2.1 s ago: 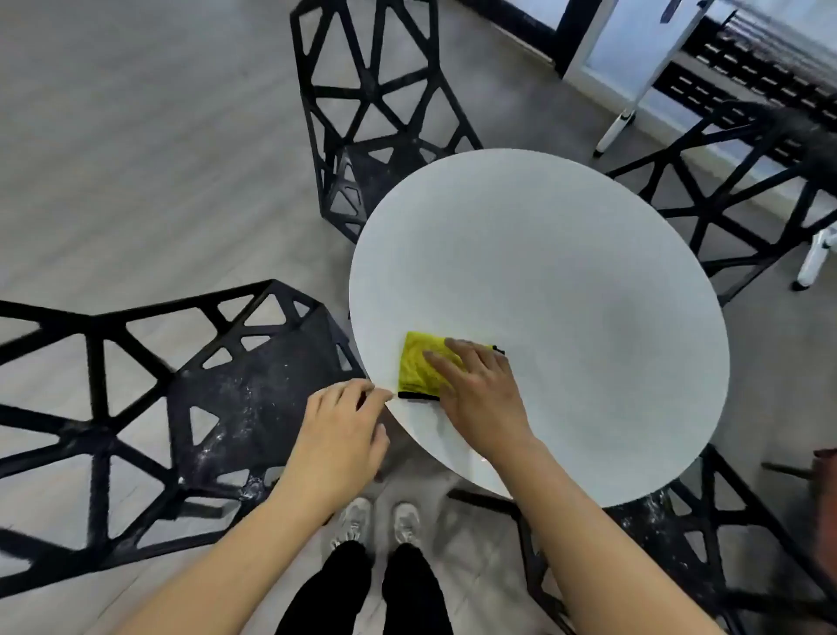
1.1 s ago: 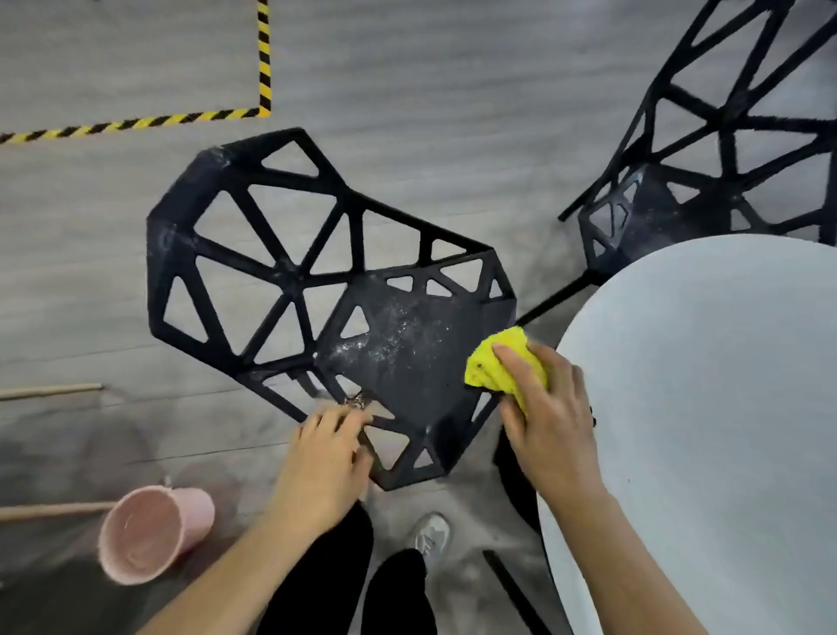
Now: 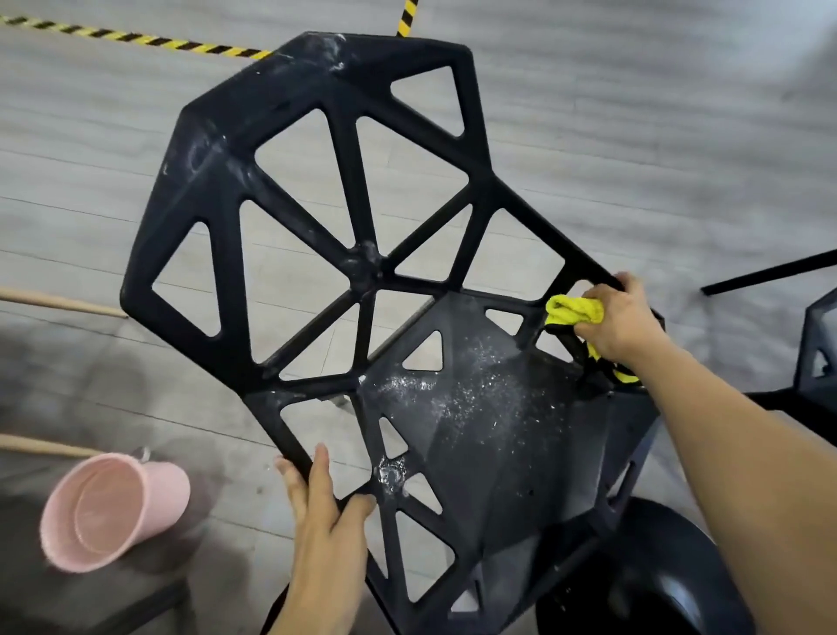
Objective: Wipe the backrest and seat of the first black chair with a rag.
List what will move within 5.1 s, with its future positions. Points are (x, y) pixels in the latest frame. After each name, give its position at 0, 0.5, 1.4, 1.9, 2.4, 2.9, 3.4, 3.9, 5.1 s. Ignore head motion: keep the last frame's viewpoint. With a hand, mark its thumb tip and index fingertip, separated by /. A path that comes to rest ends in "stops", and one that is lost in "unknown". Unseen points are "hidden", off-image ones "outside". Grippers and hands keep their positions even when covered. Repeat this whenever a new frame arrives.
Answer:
yellow rag: (579, 316) (592, 338) (583, 375) (574, 363) (682, 79) outside outside outside outside
black lattice chair: (408, 334) (429, 295) (501, 237) (502, 230) (495, 228) stops
left hand: (363, 494)/(328, 435) (345, 383)/(351, 345) (402, 207)/(420, 197) (405, 189)/(414, 178) outside outside outside outside outside
right hand: (578, 328)/(586, 300) (590, 347)/(607, 329) (581, 373)/(605, 378) (556, 368)/(581, 367) (658, 102)/(707, 49) outside outside (717, 10)/outside outside

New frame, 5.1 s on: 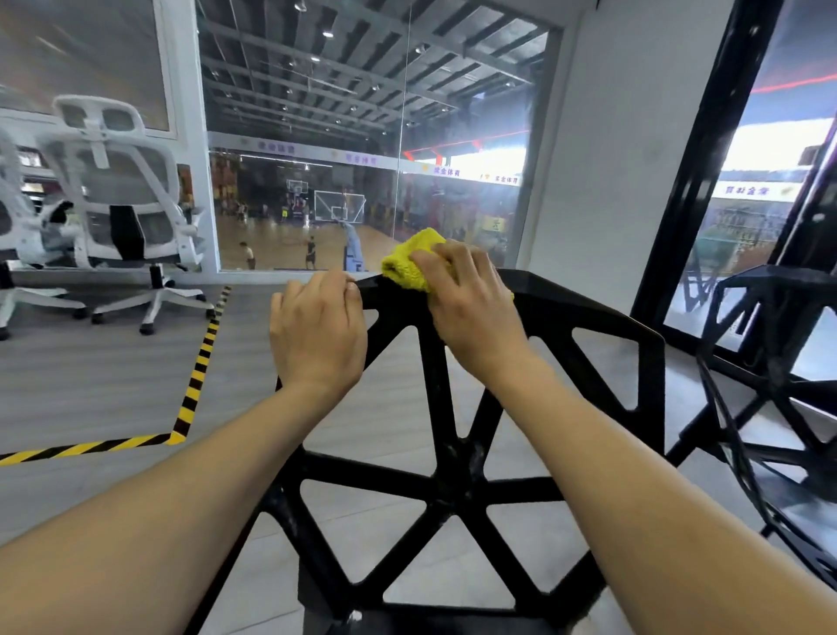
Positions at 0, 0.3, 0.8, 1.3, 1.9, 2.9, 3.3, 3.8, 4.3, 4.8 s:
yellow rag: (418, 263) (420, 300) (420, 352) (439, 473) (471, 424) (496, 375) (476, 431) (597, 429) (581, 383) (615, 334)
left hand: (342, 282)/(343, 304) (340, 280)/(343, 301) (342, 282)/(344, 301) (346, 285)/(344, 290) (396, 470)/(394, 475) (403, 469)/(392, 480) (416, 474)/(411, 468) (421, 484)/(414, 485) stops
right hand: (444, 287)/(430, 257) (441, 320)/(424, 296) (433, 379)/(419, 349) (447, 516)/(438, 468) (481, 443)/(479, 410) (521, 395)/(501, 369) (494, 460)/(477, 434) (618, 450)/(590, 427) (603, 406)/(580, 379) (638, 367)/(621, 324)

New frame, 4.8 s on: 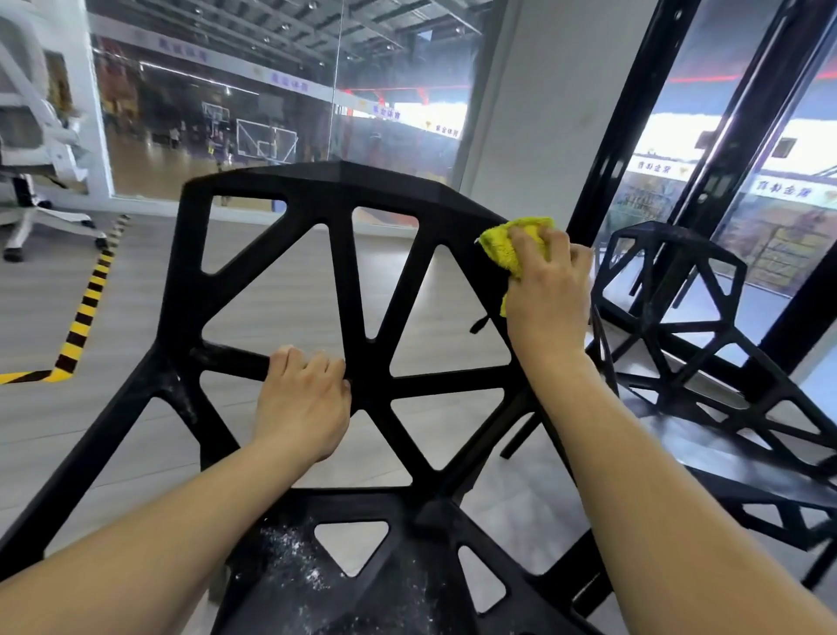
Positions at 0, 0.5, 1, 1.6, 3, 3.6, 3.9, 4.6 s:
yellow rag: (515, 247) (424, 384) (434, 386) (380, 339) (151, 345) (196, 367) (349, 378) (153, 350)
left hand: (333, 385)/(322, 392) (341, 381)/(332, 381) (345, 376)/(333, 375) (164, 445)/(188, 365) (84, 426)/(121, 368) (88, 426)/(114, 367) (94, 422)/(115, 369) (28, 462)/(83, 420)
right hand: (531, 279)/(521, 238) (424, 426)/(434, 382) (424, 417)/(434, 380) (382, 370)/(379, 324) (166, 370)/(163, 325) (213, 408)/(207, 344) (365, 407)/(355, 363) (163, 372)/(164, 329)

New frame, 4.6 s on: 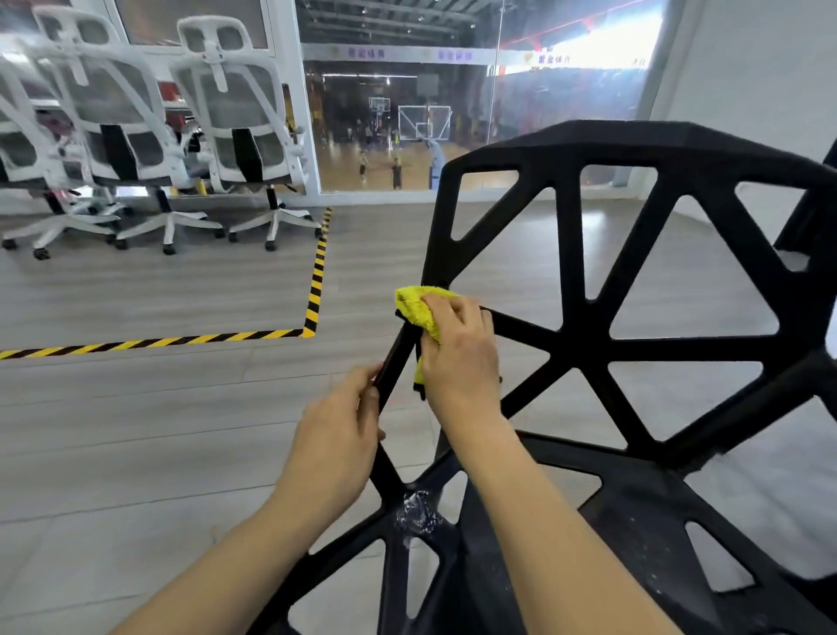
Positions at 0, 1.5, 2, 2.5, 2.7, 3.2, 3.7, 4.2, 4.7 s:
yellow rag: (424, 312) (474, 417) (432, 348) (347, 426) (339, 443) outside (494, 409) (480, 438) (470, 449)
left hand: (370, 386)/(395, 361) (366, 389)/(392, 374) (319, 389)/(348, 381) (282, 523)/(311, 508) (261, 524)/(303, 522) (287, 481)/(316, 476) (333, 475)/(365, 439) (329, 472)/(366, 448) (328, 473)/(356, 468)
right hand: (431, 329)/(430, 295) (493, 418)/(484, 414) (434, 353)/(431, 324) (359, 445)/(355, 410) (346, 461)/(341, 422) outside/(321, 609) (489, 429)/(488, 399) (475, 423)/(484, 431) (477, 466)/(474, 450)

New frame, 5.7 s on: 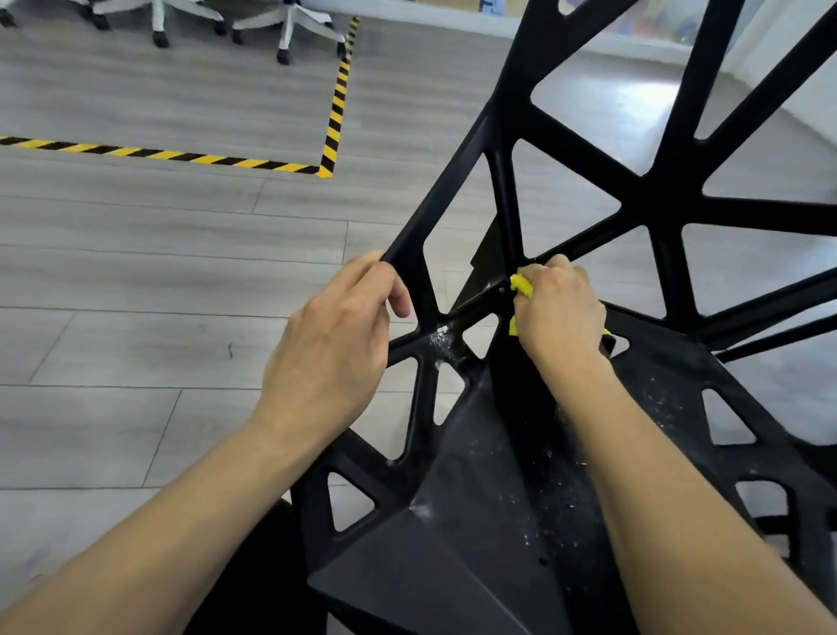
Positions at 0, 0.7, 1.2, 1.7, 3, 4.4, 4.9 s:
yellow rag: (526, 296) (555, 291) (513, 301) (452, 321) (464, 297) (422, 447) (541, 277)
left hand: (373, 299)/(399, 308) (374, 300)/(395, 316) (374, 303)/(396, 317) (368, 296)/(393, 298) (362, 302)/(389, 280) (392, 352)/(406, 303) (424, 366)/(419, 332)
right hand: (535, 290)/(526, 276) (560, 278)/(546, 271) (520, 289)/(509, 293) (453, 320)/(460, 309) (466, 305)/(469, 288) (405, 474)/(419, 407) (544, 288)/(552, 274)

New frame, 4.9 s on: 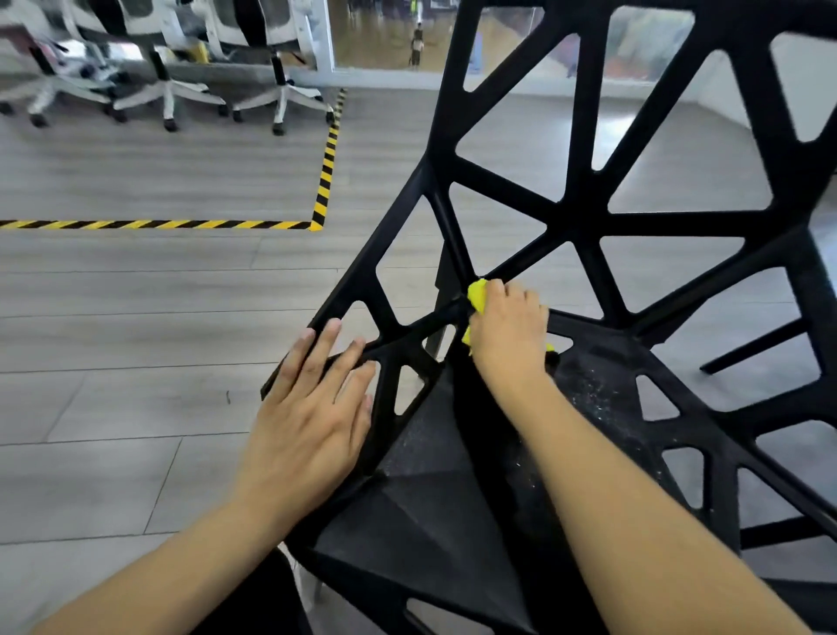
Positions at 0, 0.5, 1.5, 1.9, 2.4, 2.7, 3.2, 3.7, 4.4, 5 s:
yellow rag: (481, 306) (473, 315) (632, 430) (521, 371) (480, 321) (576, 326) (497, 413) (444, 479) (472, 521) (647, 410)
left hand: (364, 391)/(364, 363) (376, 393)/(377, 372) (450, 395)/(454, 373) (435, 388)/(436, 355) (430, 387)/(439, 360) (421, 384)/(443, 361) (456, 373)/(447, 337) (450, 365)/(461, 352) (472, 387)/(477, 375) (543, 406)/(546, 379)
right hand: (484, 316)/(491, 303) (475, 304)/(480, 304) (615, 436)/(640, 423) (511, 386)/(518, 356) (480, 341)/(480, 313) (564, 325)/(578, 310) (485, 418)/(485, 384) (422, 462)/(430, 445) (438, 518)/(452, 468) (621, 416)/(619, 402)

